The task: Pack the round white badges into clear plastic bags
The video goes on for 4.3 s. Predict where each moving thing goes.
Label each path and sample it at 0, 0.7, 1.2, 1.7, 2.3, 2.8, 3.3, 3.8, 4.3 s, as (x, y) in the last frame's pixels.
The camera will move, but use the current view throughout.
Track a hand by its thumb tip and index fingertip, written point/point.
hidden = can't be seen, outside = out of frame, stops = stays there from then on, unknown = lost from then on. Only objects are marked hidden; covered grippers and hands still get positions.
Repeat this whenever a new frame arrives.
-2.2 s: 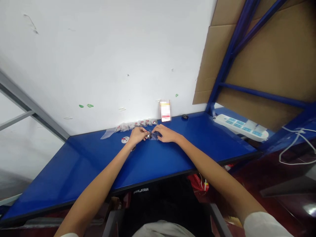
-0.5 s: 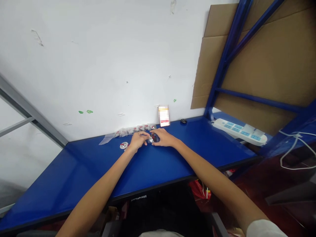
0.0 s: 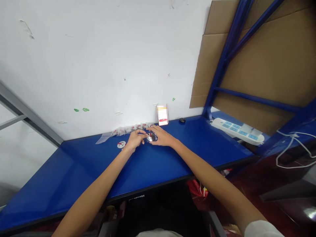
right hand: (151, 142)/(145, 131) (155, 136)/(147, 127) (154, 137)/(146, 128) (150, 146)/(145, 128) (153, 144)/(149, 132) stops

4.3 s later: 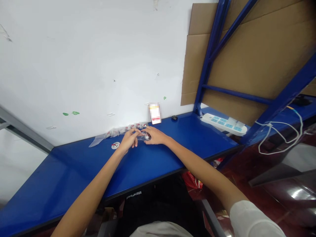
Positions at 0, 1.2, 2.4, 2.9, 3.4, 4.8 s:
clear plastic bag: (145, 136) (146, 134) (146, 135) (145, 141) (144, 142) (152, 127)
round white badge: (147, 136) (148, 137) (149, 140) (148, 144) (148, 144) hidden
round white badge: (116, 145) (116, 146) (129, 127) (140, 136) (141, 139) hidden
left hand: (142, 132)/(141, 133) (113, 145)/(113, 141) (127, 128)/(125, 126) (138, 135)/(139, 134) (140, 136)/(142, 140) (120, 149)/(120, 147)
right hand: (145, 142)/(140, 133) (144, 138)/(141, 133) (144, 139)/(141, 139) (144, 142)/(141, 145) (143, 141)/(142, 146) (147, 131)/(151, 128)

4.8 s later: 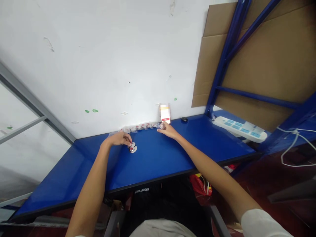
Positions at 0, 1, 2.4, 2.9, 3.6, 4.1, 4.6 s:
round white badge: (132, 145) (137, 135) stops
left hand: (131, 145)/(132, 144) (138, 133)/(135, 134) stops
right hand: (157, 130)/(161, 127) (160, 137)/(155, 129) (158, 138)/(155, 128) stops

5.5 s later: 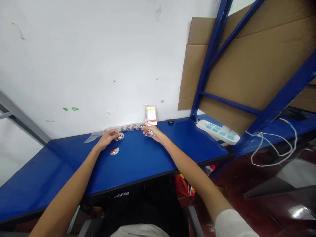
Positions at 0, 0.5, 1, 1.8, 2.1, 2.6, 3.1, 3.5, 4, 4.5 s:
right hand: (143, 128)/(143, 126) (141, 133)/(142, 127) (142, 138)/(140, 129) stops

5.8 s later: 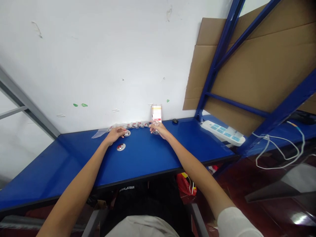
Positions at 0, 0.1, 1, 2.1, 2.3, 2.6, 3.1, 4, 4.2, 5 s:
clear plastic bag: (156, 128) (157, 129) (158, 128) (157, 129) (157, 129) (157, 129) (153, 132) (142, 135) (144, 140) (143, 135)
round white badge: (127, 133) (127, 134) (127, 133) (127, 133) (127, 133) (125, 138) (127, 145) hidden hidden (127, 147)
left hand: (128, 132)/(126, 132) (128, 132)/(126, 132) (128, 132)/(126, 132) (129, 132)/(126, 132) (128, 132)/(126, 132) (127, 136)/(126, 135) (129, 139)/(130, 141) (142, 139)/(145, 133) (142, 136)/(141, 137) (140, 138)/(138, 132)
right hand: (149, 126)/(150, 123) (152, 124)/(152, 122) (154, 123)/(153, 122) (152, 125)/(151, 123) (152, 125)/(151, 123) (152, 125)/(151, 123) (149, 130)/(148, 126) (142, 141)/(139, 132) (142, 140)/(139, 131) (143, 137)/(141, 135)

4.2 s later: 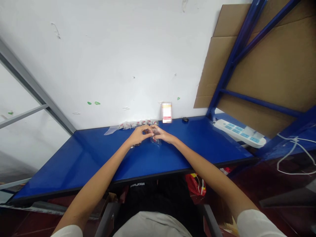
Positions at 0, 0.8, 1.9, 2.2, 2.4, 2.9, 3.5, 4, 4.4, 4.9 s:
clear plastic bag: (156, 138) (154, 132) (152, 132) (152, 131) (153, 132) (154, 133) (154, 132) stops
left hand: (154, 134)/(153, 134) (151, 135)/(149, 129) (150, 132)/(149, 134) (149, 132)/(149, 134) (149, 133)/(149, 134) (150, 133)/(150, 131) (153, 136)/(156, 135) (152, 135)/(153, 133) (150, 130)/(152, 131) (151, 127)/(151, 129)
right hand: (153, 138)/(150, 129) (153, 135)/(152, 133) (155, 133)/(156, 134) (155, 131)/(156, 134) (155, 131)/(156, 133) (156, 133)/(157, 135) (155, 133)/(154, 130) (155, 132)/(154, 131) (156, 129)/(155, 129) (155, 126)/(155, 127)

